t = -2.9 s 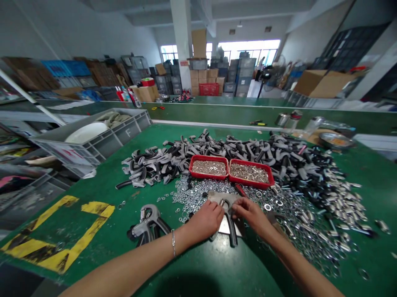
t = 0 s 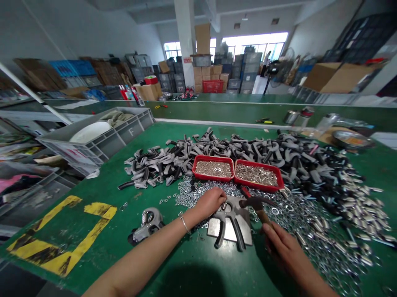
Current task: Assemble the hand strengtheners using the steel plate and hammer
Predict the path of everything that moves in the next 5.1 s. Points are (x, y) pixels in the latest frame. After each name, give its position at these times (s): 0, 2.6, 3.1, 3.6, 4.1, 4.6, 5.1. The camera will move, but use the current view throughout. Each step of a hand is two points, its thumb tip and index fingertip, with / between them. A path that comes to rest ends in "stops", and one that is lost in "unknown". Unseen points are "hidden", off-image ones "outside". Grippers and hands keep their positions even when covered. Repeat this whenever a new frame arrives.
assembled grey and black hand strengthener: (228, 214) (151, 230) stops
wooden-handled claw hammer: (265, 223) (277, 263) stops
short grey and black handle: hidden hidden hidden (202, 246) (206, 251) (204, 250) (199, 277)
steel coil spring: hidden hidden hidden (341, 229) (252, 272) (257, 287) (229, 280)
adjusting screw with black knob: hidden hidden hidden hidden (248, 285) outside outside
left hand: (225, 198)/(226, 201) (122, 189)/(126, 190) unknown

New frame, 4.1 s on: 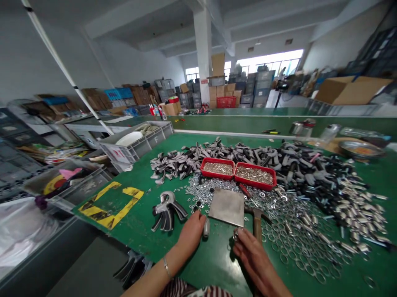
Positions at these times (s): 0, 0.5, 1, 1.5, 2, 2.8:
short grey and black handle: (206, 227) (204, 225) (198, 229) (216, 230) (220, 215) (219, 228)
steel coil spring: (236, 234) (240, 248) (218, 233) (235, 220) (234, 214) (221, 208)
adjusting screw with black knob: (232, 242) (231, 256) (215, 245) (225, 227) hidden hidden
left hand: (200, 223)/(206, 223) (195, 227)/(203, 226) (215, 231)/(218, 230) (218, 235)/(224, 221) (221, 219)/(221, 208) (226, 211)/(227, 217)
right hand: (240, 232)/(238, 233) (236, 245)/(238, 251) (220, 228)/(221, 236) (231, 223)/(231, 225) (233, 214)/(235, 213) (280, 256)/(281, 260)

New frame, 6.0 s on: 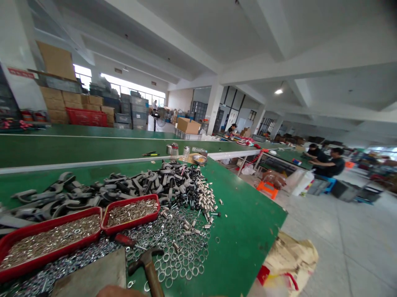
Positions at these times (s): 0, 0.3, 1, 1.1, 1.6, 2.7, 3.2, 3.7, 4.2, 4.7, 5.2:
wooden-handled claw hammer: (153, 281) (153, 281) (153, 281) (153, 281) (153, 281) (153, 281) (150, 280) (148, 280) (149, 282) (153, 276) (142, 247)
short grey and black handle: hidden outside outside outside outside outside (72, 295) (72, 295) (76, 295) (81, 293) (78, 295)
steel coil spring: hidden outside outside outside outside outside (100, 269) stops
adjusting screw with black knob: hidden outside outside outside outside outside (93, 295) (93, 295) (94, 296) (93, 296) (96, 296)

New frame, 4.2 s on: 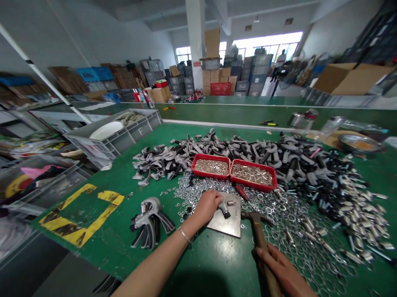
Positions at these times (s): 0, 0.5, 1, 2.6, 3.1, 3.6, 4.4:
wooden-handled claw hammer: (261, 243) (265, 242) (261, 211) hidden hidden (252, 231) (252, 231)
short grey and black handle: (221, 207) (223, 208) (223, 209) hidden hidden (273, 227) (233, 258)
long grey and black hooked handle: hidden hidden hidden (247, 150) (237, 236) (226, 244) (222, 240)
steel coil spring: (231, 203) (230, 203) (231, 203) hidden hidden (263, 208) (233, 236)
left hand: (220, 197)/(221, 201) (225, 200)/(224, 202) (228, 219)/(217, 190) (248, 150)/(249, 151) (234, 270)/(247, 275) (213, 273)/(222, 250) (222, 246)/(225, 249)
right hand: (258, 247)/(252, 247) (261, 246)/(258, 250) (256, 217)/(254, 219) unknown

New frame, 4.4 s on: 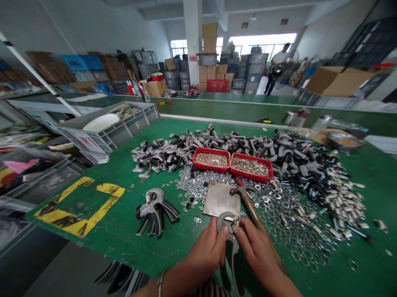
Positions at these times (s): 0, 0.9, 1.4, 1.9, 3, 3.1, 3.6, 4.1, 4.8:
wooden-handled claw hammer: (253, 214) (253, 214) (253, 214) (253, 214) (253, 214) (253, 214) (253, 214) (246, 199) (261, 222)
short grey and black handle: (236, 241) (225, 216) (221, 206) (221, 206) (220, 205) (220, 205) (221, 206) (223, 204) (224, 201)
long grey and black hooked handle: (225, 227) (229, 243) (216, 197) (216, 197) (217, 198) (217, 199) (218, 194) (221, 194) (218, 197)
steel coil spring: (236, 221) (244, 245) (227, 195) stops
adjusting screw with black knob: hidden hidden (231, 210) (231, 210) (231, 209) (230, 210) (232, 210) (232, 210) (235, 200)
left hand: (228, 228)/(229, 232) (234, 268)/(222, 237) (231, 182)/(227, 180) (241, 166)/(240, 168) (215, 200)/(214, 204) (216, 198)/(215, 202) (216, 192)/(215, 196) (222, 197)/(221, 198) (223, 205)/(218, 188)

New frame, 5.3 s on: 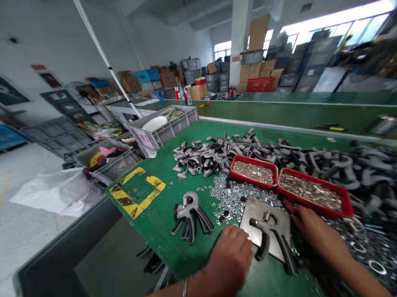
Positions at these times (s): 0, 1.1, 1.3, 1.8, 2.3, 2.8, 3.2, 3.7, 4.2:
long grey and black hooked handle: (279, 233) (277, 237) (277, 241) (276, 242) (277, 238) stops
red-handled pick tool: (290, 207) (328, 221) (299, 212) (288, 215) (299, 210) (299, 214) stops
left hand: (253, 251)/(253, 245) (272, 241)/(268, 224) (269, 239)/(266, 223) (270, 238)/(267, 222) (272, 242)/(265, 222) (247, 169)/(248, 169) (245, 169)/(246, 170) (255, 180)/(255, 181) (247, 217)/(250, 221)
right hand: (293, 217)/(297, 219) (309, 219)/(309, 221) (286, 212)/(286, 216) (277, 214)/(279, 217) (297, 210)/(298, 219) (269, 179)/(270, 182) (264, 175)/(265, 176) (282, 203)/(282, 207) (273, 227)/(272, 227)

